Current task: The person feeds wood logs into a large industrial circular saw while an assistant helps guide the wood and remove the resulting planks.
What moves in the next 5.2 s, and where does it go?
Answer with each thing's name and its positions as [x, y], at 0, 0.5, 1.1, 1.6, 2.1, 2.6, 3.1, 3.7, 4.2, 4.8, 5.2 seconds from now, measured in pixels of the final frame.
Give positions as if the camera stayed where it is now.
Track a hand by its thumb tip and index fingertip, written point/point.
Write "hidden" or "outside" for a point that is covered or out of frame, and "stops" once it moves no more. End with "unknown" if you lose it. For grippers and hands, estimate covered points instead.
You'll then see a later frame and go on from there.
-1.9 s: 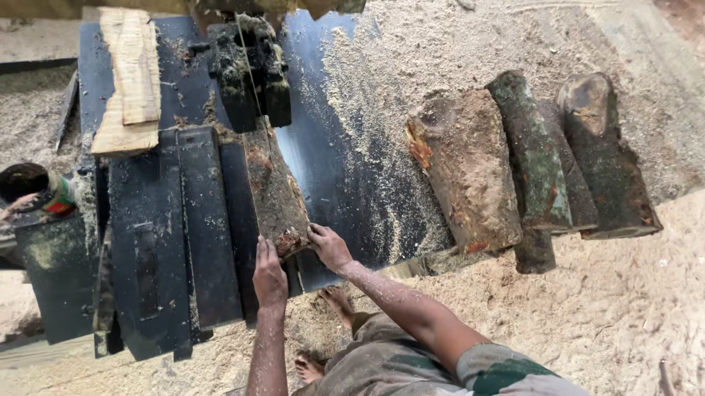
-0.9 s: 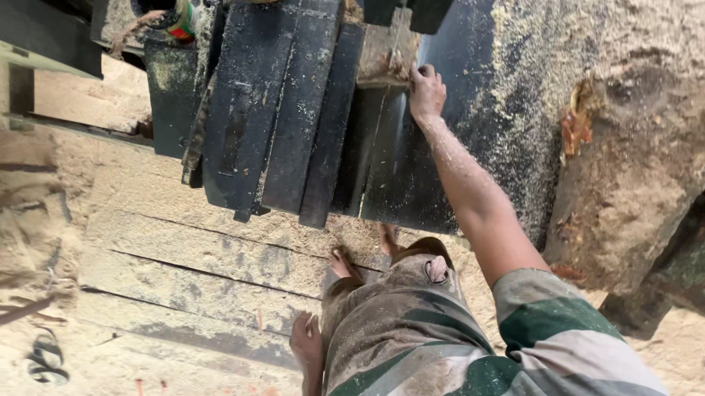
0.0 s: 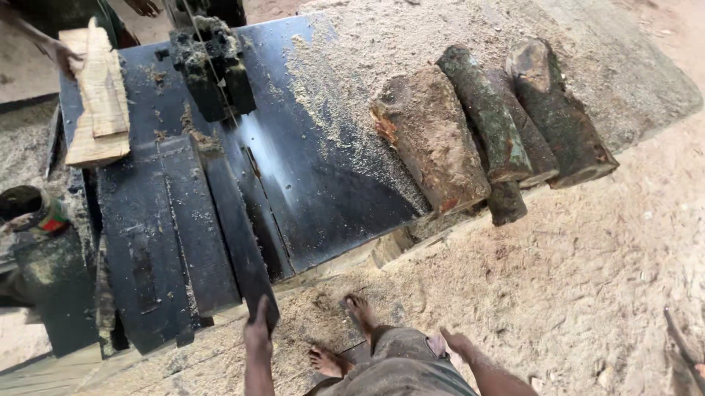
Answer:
long black spacer board: [239, 236] [265, 308] [208, 310] [208, 275] stops
thick brown log with orange patches: [432, 141] [432, 141] [432, 141] [432, 141] [424, 125] [421, 104] [425, 128] [337, 140] [335, 157] [358, 260] [335, 271]
left hand: [263, 298]/[269, 300] [300, 350]/[286, 351] [212, 362]/[202, 379] [312, 294]/[296, 294] [403, 173]/[381, 189] [414, 176]/[386, 186] [372, 218]/[360, 215] [312, 219]/[312, 231] [312, 232]/[327, 227] [347, 341]/[354, 347] [336, 332]/[336, 323]
right hand: [429, 319]/[445, 335] [394, 273]/[403, 288] [426, 297]/[429, 293] [487, 174]/[483, 174] [428, 138]/[450, 147] [433, 137]/[463, 149] [389, 188]/[421, 164] [353, 206]/[366, 174] [364, 196]/[354, 203] [410, 295]/[398, 310] [385, 281]/[384, 280]

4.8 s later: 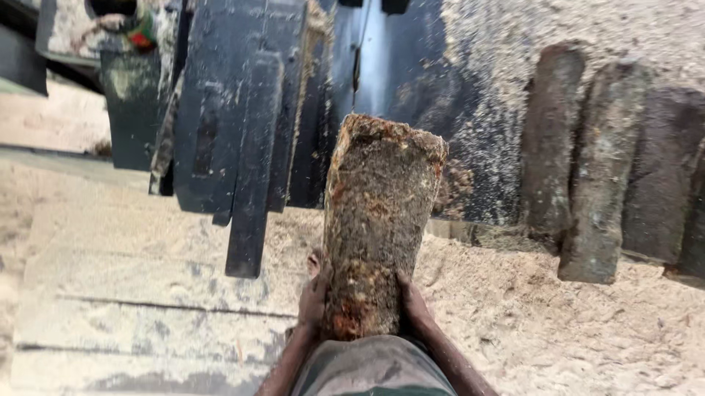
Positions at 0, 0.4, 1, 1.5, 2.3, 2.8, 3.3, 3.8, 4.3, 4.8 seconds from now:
thick brown log with orange patches: [377, 225] [359, 208] [344, 171] [342, 138] [329, 74] [341, 86] [338, 85] [327, 52] [306, 31] [306, 5]
left hand: [326, 268]/[329, 275] [321, 254]/[326, 246] [314, 218]/[319, 220] [313, 184]/[321, 200] [302, 138]/[307, 149] [294, 141]/[312, 151] [288, 156]/[305, 156] [281, 125]/[311, 137] [272, 100]/[302, 102] [267, 62]/[290, 59]
right hand: [403, 269]/[385, 271] [390, 244]/[390, 239] [384, 209]/[385, 208] [385, 178]/[387, 175] [369, 152]/[394, 146] [382, 154]/[396, 149] [394, 166]/[405, 152] [392, 139]/[406, 128] [393, 98]/[403, 85] [391, 64]/[401, 55]

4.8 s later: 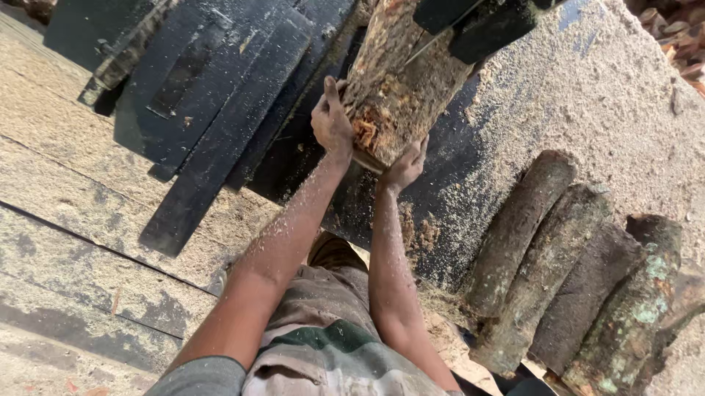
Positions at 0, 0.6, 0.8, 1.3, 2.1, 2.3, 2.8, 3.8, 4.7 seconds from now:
thick brown log with orange patches: [410, 72] [411, 54] [409, 54] [411, 46] [516, 143] [516, 143] [516, 143] [426, 238] [420, 266]
left hand: [328, 80]/[343, 84] [333, 32]/[363, 46] [339, 24]/[367, 40] outside/[379, 15] [176, 334]/[190, 332] [191, 311]/[196, 301] [278, 304]/[273, 288] [353, 275]/[380, 287] [334, 260]/[336, 281]
right hand: [417, 146]/[426, 141] [435, 110]/[446, 107] [441, 101]/[451, 101] [448, 85]/[457, 85] [326, 265]/[361, 233] [329, 289]/[333, 270] [400, 287]/[401, 274] [354, 272]/[415, 272] [354, 283]/[370, 273]

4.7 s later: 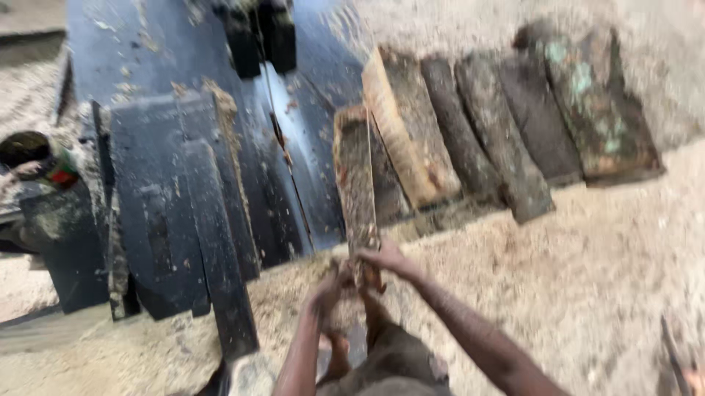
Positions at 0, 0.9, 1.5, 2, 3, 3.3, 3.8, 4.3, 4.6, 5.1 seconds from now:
long black spacer board: [219, 251] [219, 251] [219, 251] [219, 251] [219, 251] [219, 251] [219, 251] [219, 251] [219, 251] [180, 290]
thick brown log with orange patches: [358, 196] [320, 337] [282, 245] [273, 221] [276, 222] [273, 207] [259, 179] [252, 166] [265, 170] hidden
left hand: [337, 255]/[357, 264] outside [335, 321]/[281, 302] [330, 299]/[272, 276] [310, 298]/[269, 273] [298, 293]/[271, 262] [287, 265]/[264, 231] [275, 232]/[247, 206] [286, 278]/[259, 271] [233, 364]/[186, 384]
right hand: [357, 252]/[367, 234] [352, 382]/[364, 348] [310, 282]/[334, 255] [303, 261]/[327, 234] [327, 302]/[325, 254] [326, 279]/[325, 239] [312, 263]/[312, 210] [300, 227]/[297, 170] [304, 220]/[300, 162] [276, 208]/[281, 177]

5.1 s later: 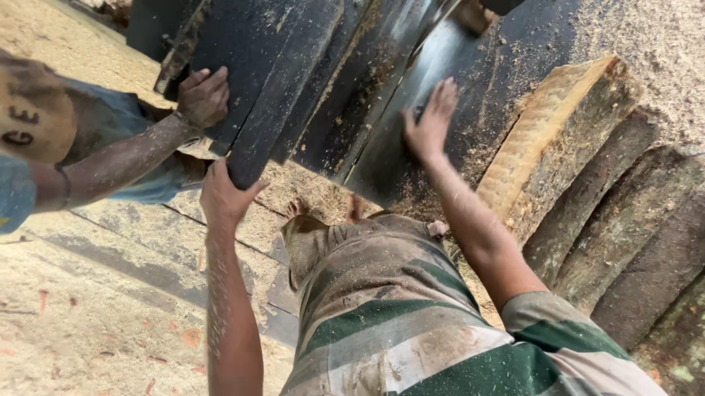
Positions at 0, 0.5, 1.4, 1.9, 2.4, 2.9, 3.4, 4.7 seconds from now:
long black spacer board: [284, 88] [325, 185] [359, 109] stops
thick brown log with orange patches: hidden hidden [478, 118] [442, 140] [396, 115] [407, 96] [394, 109] [408, 101]
left hand: [270, 185]/[227, 162] [310, 265]/[281, 246] [321, 239]/[311, 222] [346, 236]/[339, 209] [329, 209]/[334, 187] [340, 186]/[350, 167] [341, 203]/[339, 205] [368, 147]/[355, 168]
right hand: [410, 101]/[446, 78] [307, 218]/[344, 174] [367, 190]/[383, 170] [391, 161]/[451, 162] [351, 145]/[405, 149] [360, 121]/[415, 128] [348, 199]/[390, 160] [374, 172]/[406, 136]

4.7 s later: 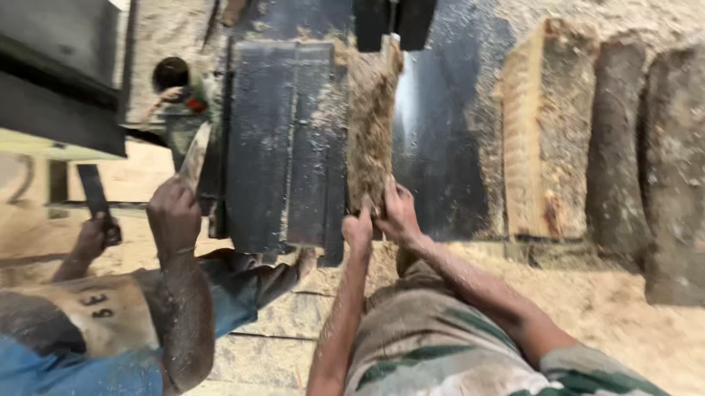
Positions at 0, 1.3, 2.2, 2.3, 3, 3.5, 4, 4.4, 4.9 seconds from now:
split half log with pale cut face: [546, 132] [546, 132] [450, 199] [430, 224] [402, 190] [427, 171] [376, 165] [350, 128] [341, 55]
left hand: [365, 182]/[365, 205] [476, 199]/[448, 182] [411, 280]/[416, 271] [393, 293]/[396, 283] [399, 288]/[362, 237] [329, 270]/[310, 243] [301, 204]/[290, 187] [327, 192]/[327, 177] [307, 126]/[314, 119]
right hand: [377, 202]/[386, 159] [580, 196]/[579, 192] [447, 257]/[490, 242] [438, 277]/[470, 259] [404, 251]/[442, 223] [348, 172]/[391, 138] [355, 153]/[384, 131] [367, 193]/[395, 181] [363, 125]/[390, 118]

